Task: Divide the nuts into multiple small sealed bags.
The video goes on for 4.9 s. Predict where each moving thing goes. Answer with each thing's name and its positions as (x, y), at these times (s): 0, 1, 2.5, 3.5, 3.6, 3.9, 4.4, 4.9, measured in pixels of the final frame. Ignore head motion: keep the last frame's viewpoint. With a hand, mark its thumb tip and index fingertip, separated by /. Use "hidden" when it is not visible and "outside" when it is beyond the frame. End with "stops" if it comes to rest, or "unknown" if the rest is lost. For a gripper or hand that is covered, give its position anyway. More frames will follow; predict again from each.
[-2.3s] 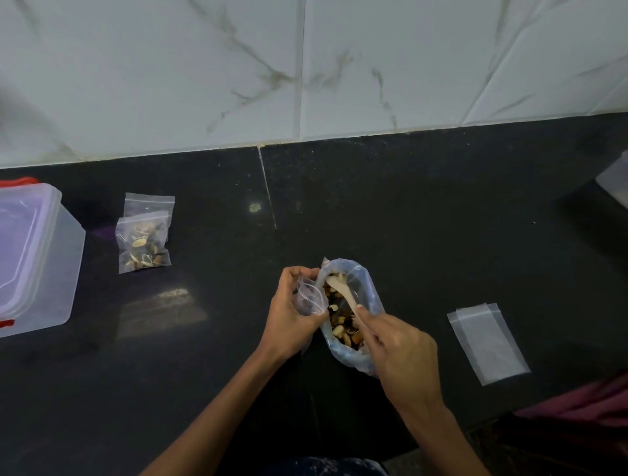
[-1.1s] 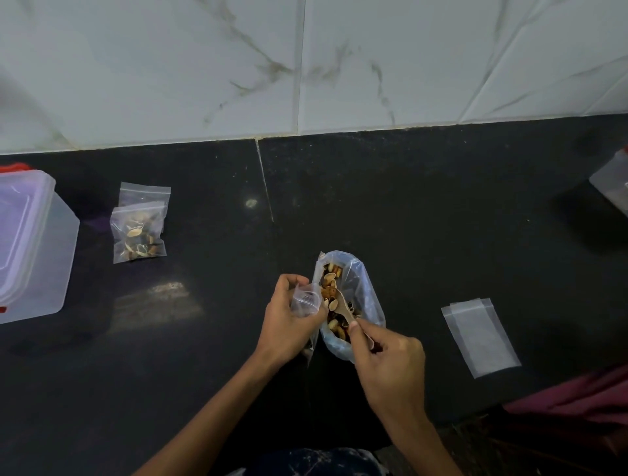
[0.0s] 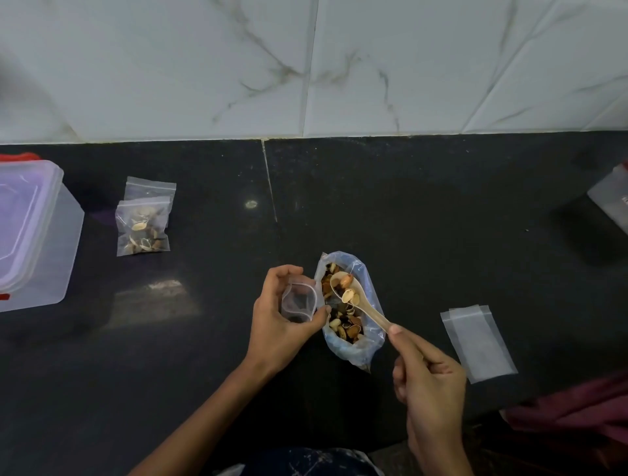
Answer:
beige spoon: (368, 308) (383, 319) (373, 323) (378, 313) (386, 312) (371, 326) stops
small clear zip bag: (298, 301) (301, 306) (299, 311) (301, 307) (297, 304) (297, 304) (268, 299) (248, 319)
left hand: (328, 311)/(304, 270) (328, 323)/(303, 271) (331, 324)/(306, 288) (332, 321)/(307, 280) (329, 318)/(304, 278) (328, 317)/(303, 277) (301, 297)/(267, 264) (223, 295)/(239, 306)
right hand: (393, 330)/(385, 328) (385, 324)/(381, 320) (395, 336)/(389, 328) (389, 325)/(383, 314) (399, 316)/(393, 314) (388, 318)/(395, 311) (280, 315)/(277, 270) (264, 285)/(250, 285)

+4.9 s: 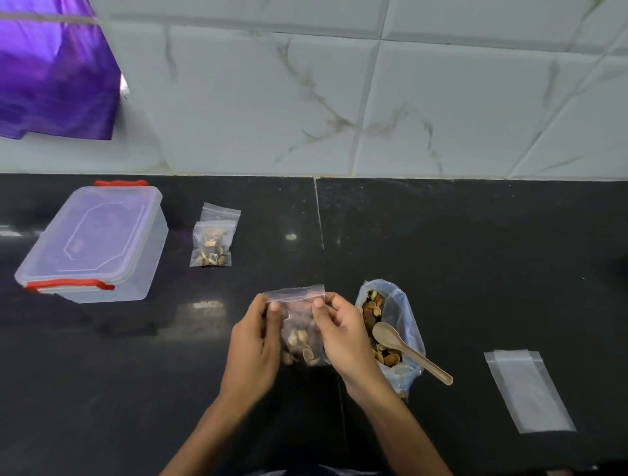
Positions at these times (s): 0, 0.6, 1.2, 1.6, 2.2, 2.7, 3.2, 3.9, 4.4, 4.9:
small clear zip bag: (298, 327) (297, 337) (289, 341) (289, 339) (278, 340) (284, 341) (283, 336) (221, 296) (211, 267) (202, 259)
left hand: (281, 301)/(293, 313) (297, 303)/(300, 308) (286, 308)/(289, 311) (282, 310)/(283, 323) (283, 312)/(290, 314) (284, 316)/(291, 321) (253, 295)/(271, 315) (185, 282)/(196, 291) (179, 262)/(180, 270) (204, 264)/(204, 274)
right hand: (314, 299)/(301, 298) (300, 299)/(289, 304) (294, 306)/(286, 307) (303, 302)/(296, 308) (286, 312)/(278, 313) (291, 310)/(278, 314) (291, 306)/(283, 307) (228, 292)/(229, 292) (217, 259)/(237, 265) (239, 264)/(255, 274)

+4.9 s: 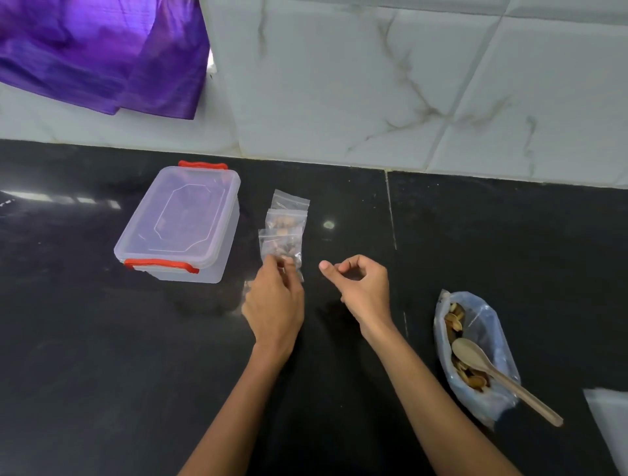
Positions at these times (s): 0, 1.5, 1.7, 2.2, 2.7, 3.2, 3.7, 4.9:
small clear zip bag: (612, 422) outside (559, 406) (421, 392) (398, 322) (391, 319) (389, 331) (391, 322)
left hand: (287, 258)/(284, 266) (444, 372)/(434, 343) (476, 369)/(451, 335) (421, 376)/(416, 356) (421, 326)/(423, 343) (404, 319)/(405, 323) (415, 335)/(407, 341) (404, 318)/(400, 304)
right hand: (322, 261)/(338, 274) outside (614, 431)/(587, 416) (503, 372)/(455, 365) (411, 342)/(413, 338) (390, 336)/(388, 321) (399, 332)/(389, 329) (417, 324)/(402, 310)

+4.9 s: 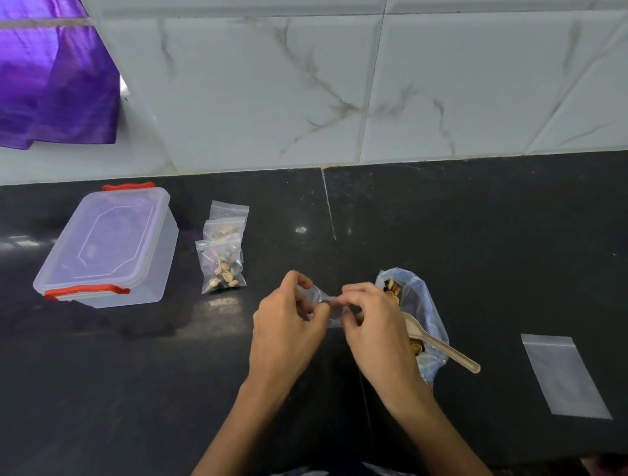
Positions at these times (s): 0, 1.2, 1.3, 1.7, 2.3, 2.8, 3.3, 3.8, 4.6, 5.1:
small clear zip bag: (323, 306) (329, 329) (325, 338) (314, 346) (306, 364) (307, 370) (305, 380) (314, 375) (334, 348) (342, 330)
left hand: (327, 299)/(319, 286) (349, 356)/(354, 303) (342, 364)/(354, 301) (332, 349)/(361, 322) (341, 325)/(376, 335) (338, 329)/(368, 348) (338, 332)/(373, 345) (341, 313)/(383, 362) (333, 311)/(374, 335) (330, 331)/(334, 334)
right hand: (342, 302)/(327, 292) (322, 380)/(313, 343) (326, 354)/(316, 341) (314, 364)/(328, 363) (303, 388)/(311, 379) (302, 377)/(309, 375) (299, 395)/(300, 375) (310, 364)/(303, 355) (337, 323)/(327, 345) (352, 314)/(339, 325)

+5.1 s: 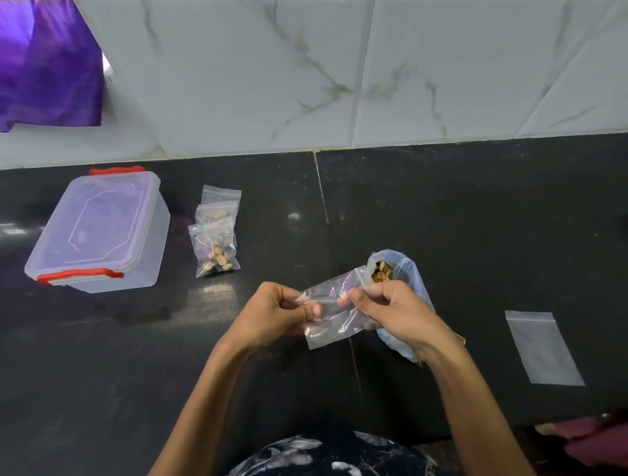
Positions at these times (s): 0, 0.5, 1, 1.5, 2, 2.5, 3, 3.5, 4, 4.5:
beige spoon: (457, 337) (457, 337) (457, 337) (457, 337) (457, 337) (457, 337) (457, 337) (419, 290) (406, 286) (403, 280)
small clear zip bag: (335, 308) (337, 311) (327, 303) (337, 306) (332, 310) (348, 316) (338, 309) (352, 289) (354, 282) (360, 287)
left hand: (323, 310)/(327, 313) (319, 290)/(321, 316) (353, 291)/(339, 297) (327, 299)/(326, 309) (345, 362)/(346, 265) (363, 337)/(361, 281) (357, 327)/(343, 283) (375, 311)/(356, 274) (379, 301)/(364, 271) (391, 306)/(370, 278)
right hand: (344, 293)/(332, 303) (353, 274)/(333, 300) (335, 306)/(329, 301) (350, 303)/(331, 279) (345, 315)/(335, 311) (341, 317)/(343, 311) (425, 333)/(449, 306) (422, 293)/(420, 282) (399, 296)/(398, 286) (391, 298)/(392, 287)

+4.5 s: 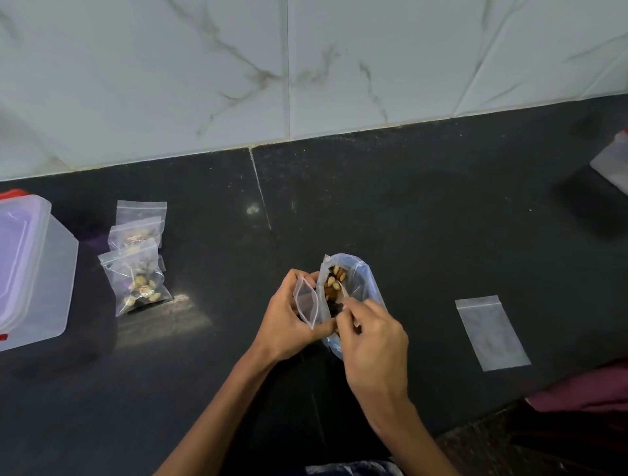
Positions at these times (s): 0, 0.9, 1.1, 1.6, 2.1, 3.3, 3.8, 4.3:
beige spoon: (346, 296) (371, 308) (377, 306) (328, 330) (362, 306) (348, 286) (356, 292) (371, 326)
small clear zip bag: (306, 302) (299, 308) (299, 309) (302, 307) (297, 302) (306, 289) (302, 299) (301, 316)
left hand: (341, 319)/(317, 290) (333, 326)/(310, 285) (331, 320)/(311, 287) (333, 319)/(311, 282) (329, 312)/(304, 276) (326, 302)/(312, 275) (324, 312)/(309, 283) (327, 325)/(310, 301)
right hand: (339, 311)/(340, 298) (391, 318)/(384, 307) (404, 315)/(393, 303) (339, 345)/(332, 320) (369, 307)/(368, 294) (354, 321)/(347, 288) (360, 313)/(354, 293) (378, 332)/(368, 317)

